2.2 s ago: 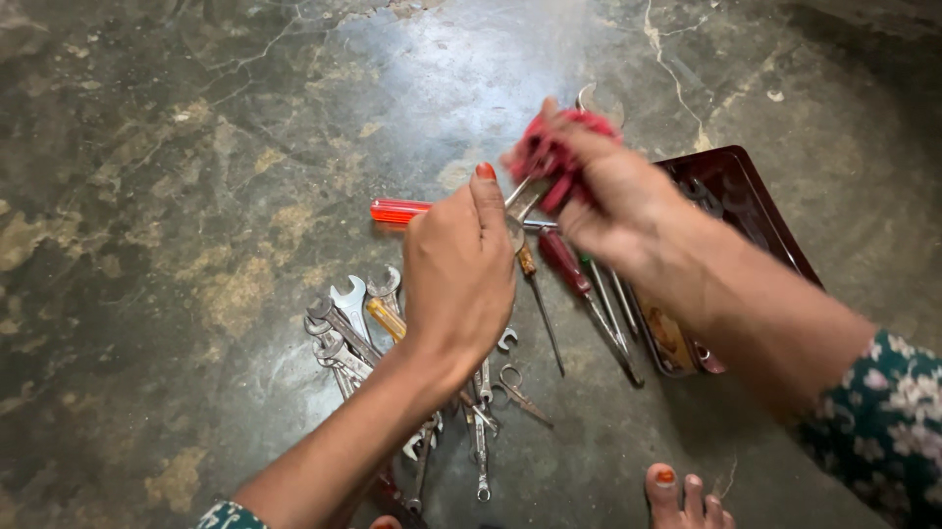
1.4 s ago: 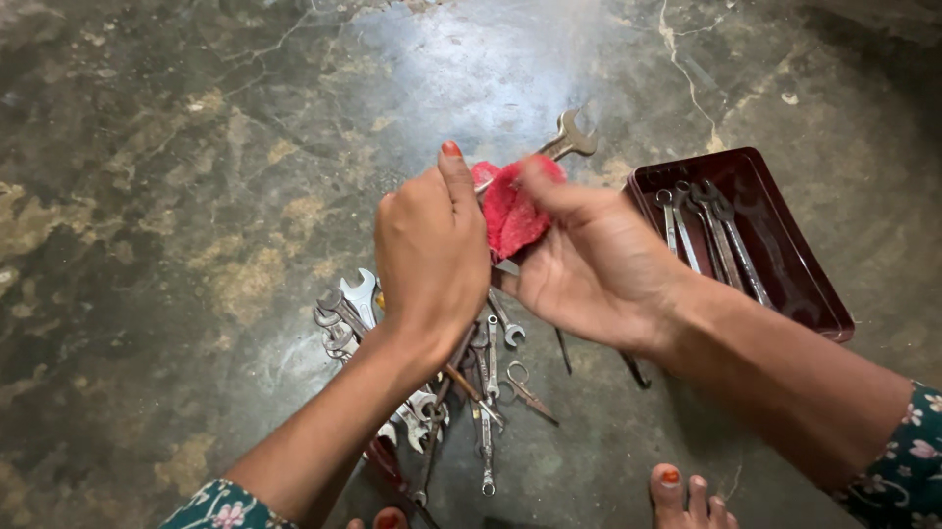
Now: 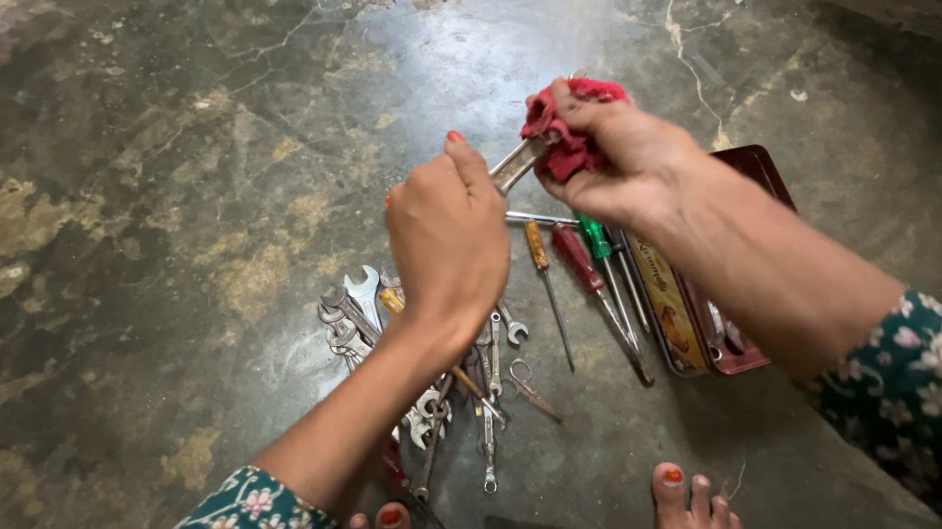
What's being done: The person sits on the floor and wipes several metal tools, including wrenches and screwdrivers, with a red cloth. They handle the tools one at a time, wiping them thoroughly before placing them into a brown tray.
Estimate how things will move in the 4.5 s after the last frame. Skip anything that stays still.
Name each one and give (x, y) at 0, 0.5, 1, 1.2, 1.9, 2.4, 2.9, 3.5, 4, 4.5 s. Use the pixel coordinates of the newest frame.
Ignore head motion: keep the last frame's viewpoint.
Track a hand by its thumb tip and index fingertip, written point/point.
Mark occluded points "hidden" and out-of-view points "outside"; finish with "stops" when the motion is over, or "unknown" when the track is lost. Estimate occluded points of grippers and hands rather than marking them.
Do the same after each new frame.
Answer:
large steel open-end wrench: (515, 165) (505, 159) (506, 162) (506, 162) (524, 138) (515, 146) (503, 140) (510, 138) (514, 147) (510, 153)
red cloth: (570, 126) (528, 155) (521, 179) (522, 179) (519, 162) (573, 103) (528, 145) (539, 137) (574, 103) (516, 171)
left hand: (459, 133)/(481, 205) (452, 132)/(474, 196) (452, 129)/(475, 188) (450, 137)/(470, 198) (449, 122)/(475, 191) (452, 121)/(483, 197) (446, 120)/(475, 191) (438, 114)/(473, 190) (453, 125)/(484, 205) (444, 133)/(470, 196)
right hand: (564, 90)/(560, 92) (517, 121)/(515, 121) (508, 160)/(501, 149) (504, 157)/(499, 155) (505, 154)/(498, 149) (568, 54)/(570, 57) (518, 127)/(510, 126) (524, 110)/(519, 107) (570, 67)/(569, 63) (506, 153)/(498, 154)

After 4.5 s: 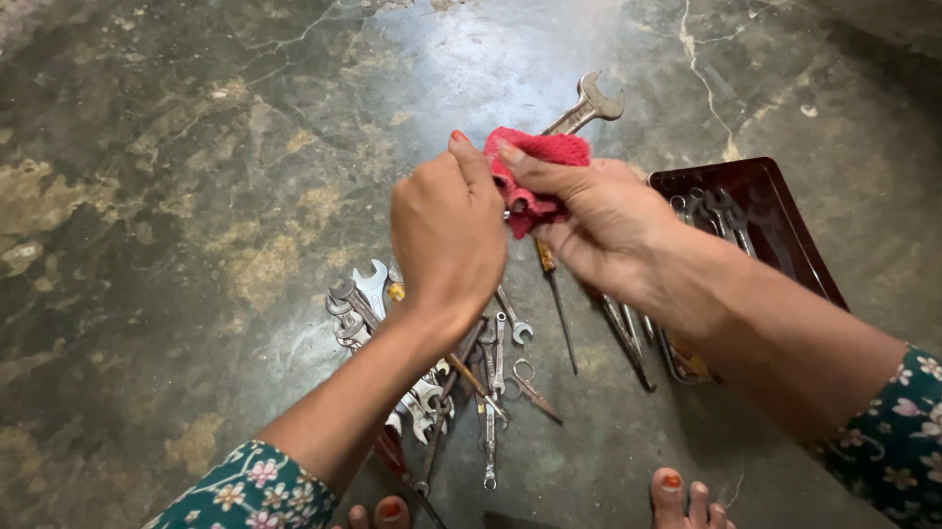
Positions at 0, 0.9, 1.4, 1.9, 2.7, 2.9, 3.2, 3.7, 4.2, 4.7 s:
large steel open-end wrench: (527, 156) (539, 151) (526, 160) (537, 163) (535, 161) (538, 154) (529, 161) (550, 157) (542, 150) (548, 166)
red cloth: (531, 173) (545, 169) (569, 139) (573, 145) (571, 143) (590, 119) (535, 185) (610, 121) (651, 110) (645, 111)
left hand: (465, 133)/(486, 196) (481, 133)/(496, 193) (474, 132)/(492, 201) (484, 139)/(501, 203) (484, 135)/(502, 200) (482, 132)/(502, 203) (468, 131)/(490, 195) (487, 139)/(504, 211) (473, 130)/(472, 200) (482, 139)/(481, 207)
right hand: (523, 155)/(514, 156) (538, 139)/(526, 144) (565, 106)/(560, 105) (573, 131)/(568, 116) (556, 112)/(551, 116) (595, 83)/(587, 82) (521, 170)/(512, 167) (616, 90)/(607, 81) (637, 72)/(636, 94) (639, 101)/(623, 78)

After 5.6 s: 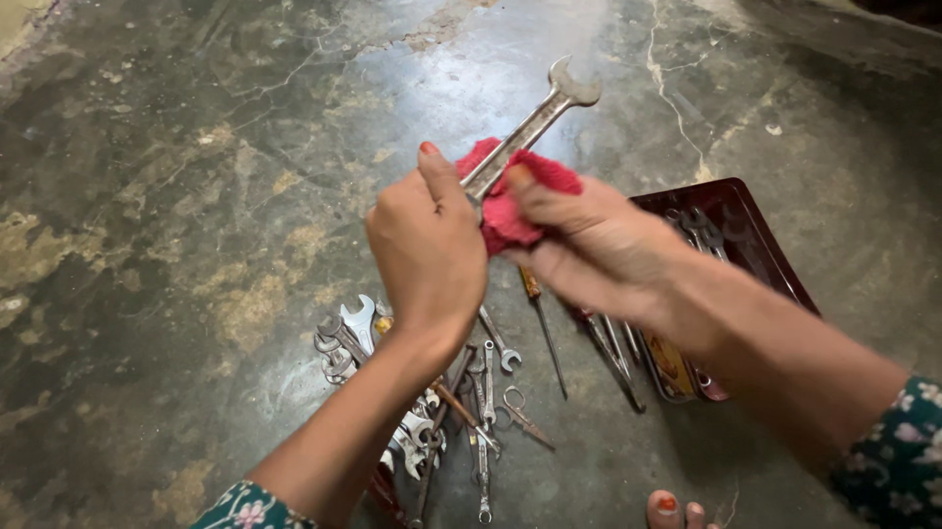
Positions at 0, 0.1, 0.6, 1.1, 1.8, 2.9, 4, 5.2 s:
large steel open-end wrench: (500, 157) (507, 151) (484, 167) (509, 181) (503, 166) (503, 155) (519, 164) (528, 186)
red cloth: (514, 195) (513, 193) (498, 204) (551, 153) (503, 217) (504, 217) (523, 195) (562, 150)
left hand: (430, 137)/(458, 213) (434, 141)/(465, 204) (423, 159)/(454, 222) (454, 171)/(475, 235) (428, 154)/(453, 215) (437, 157)/(463, 216) (457, 169)/(484, 226) (478, 192)/(502, 249)
right hand: (523, 167)/(497, 173) (503, 186)/(490, 179) (512, 196)/(491, 194) (544, 129)/(543, 122) (518, 155)/(468, 186) (493, 191)/(483, 190) (516, 153)/(502, 156) (549, 108)/(550, 106)

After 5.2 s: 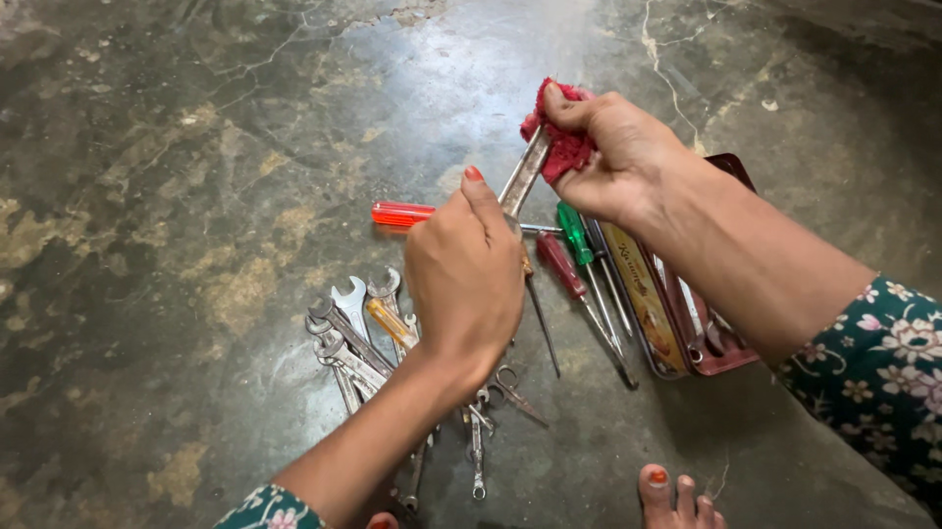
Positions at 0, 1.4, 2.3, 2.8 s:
large steel open-end wrench: (525, 170) (515, 163) (523, 154) (493, 137)
red cloth: (559, 134) (516, 209) (615, 97) (605, 152)
left hand: (475, 176)/(499, 235) (461, 164)/(479, 210) (452, 156)/(468, 228) (419, 146)/(457, 223)
right hand: (546, 91)/(548, 89) (488, 188)/(488, 181) (594, 78)/(586, 95) (589, 127)/(585, 114)

